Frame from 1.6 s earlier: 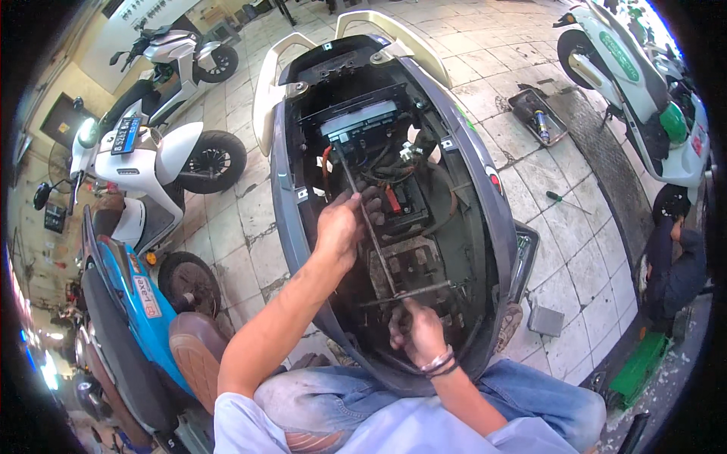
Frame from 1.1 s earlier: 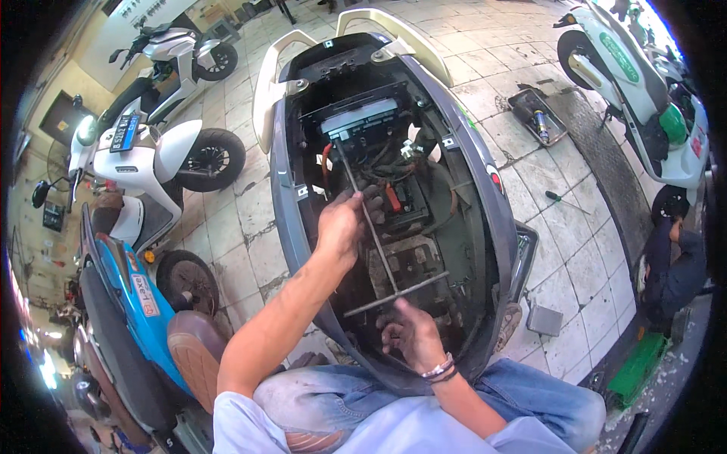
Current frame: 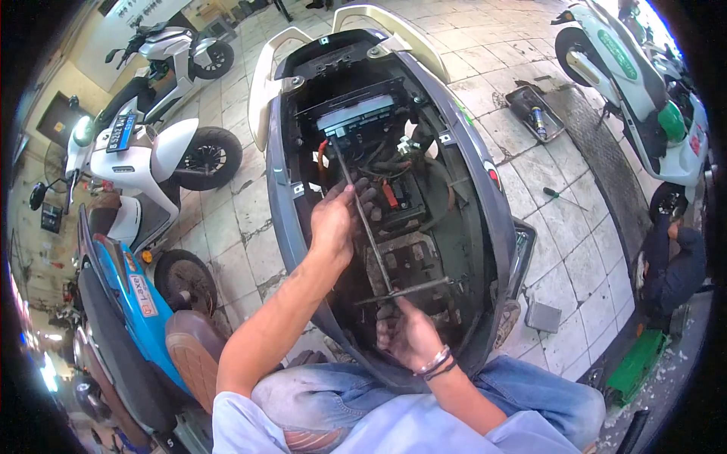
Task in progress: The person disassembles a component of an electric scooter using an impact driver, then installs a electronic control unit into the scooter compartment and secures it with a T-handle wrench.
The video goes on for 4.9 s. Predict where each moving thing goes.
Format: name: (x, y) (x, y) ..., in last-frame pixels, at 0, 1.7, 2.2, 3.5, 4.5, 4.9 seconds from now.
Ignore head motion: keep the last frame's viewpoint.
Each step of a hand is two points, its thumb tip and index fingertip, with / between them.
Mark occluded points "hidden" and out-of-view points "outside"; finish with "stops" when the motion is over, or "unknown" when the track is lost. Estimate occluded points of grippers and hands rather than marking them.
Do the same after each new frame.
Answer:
left hand: (351, 184)/(361, 178) (329, 130)/(325, 72) (317, 142)/(308, 98) (341, 147)/(321, 131) (321, 128)/(314, 92) (318, 142)/(313, 96)
right hand: (399, 291)/(383, 309) (385, 265)/(387, 249) (378, 264)/(381, 247) (386, 260)/(359, 268) (372, 291)/(373, 289) (390, 280)/(396, 271)

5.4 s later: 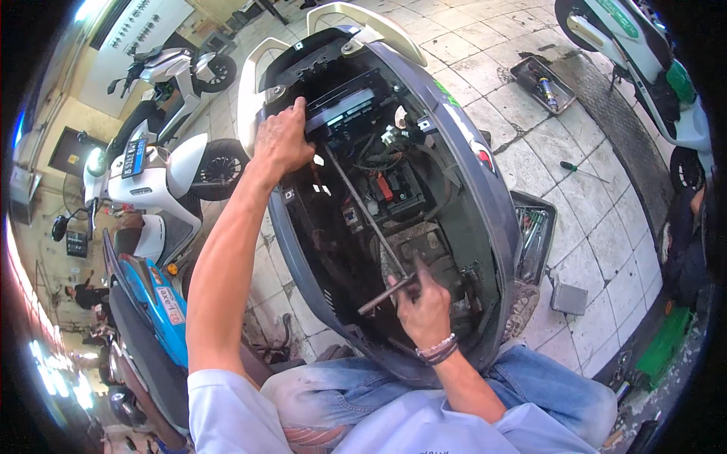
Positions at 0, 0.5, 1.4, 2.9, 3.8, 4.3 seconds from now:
metal T-handle wrench: (367, 216) (349, 225) (354, 221) (356, 218) (352, 219) (349, 221)
left hand: (303, 139)/(298, 107) (304, 140)/(298, 107) (324, 158)/(344, 110) (310, 146)/(290, 98) (305, 139)/(296, 104) (309, 153)/(333, 109)
right hand: (395, 278)/(413, 254) (374, 276)/(347, 287) (396, 279)/(397, 299) (388, 284)/(380, 277) (391, 272)/(386, 292) (380, 293)/(388, 304)

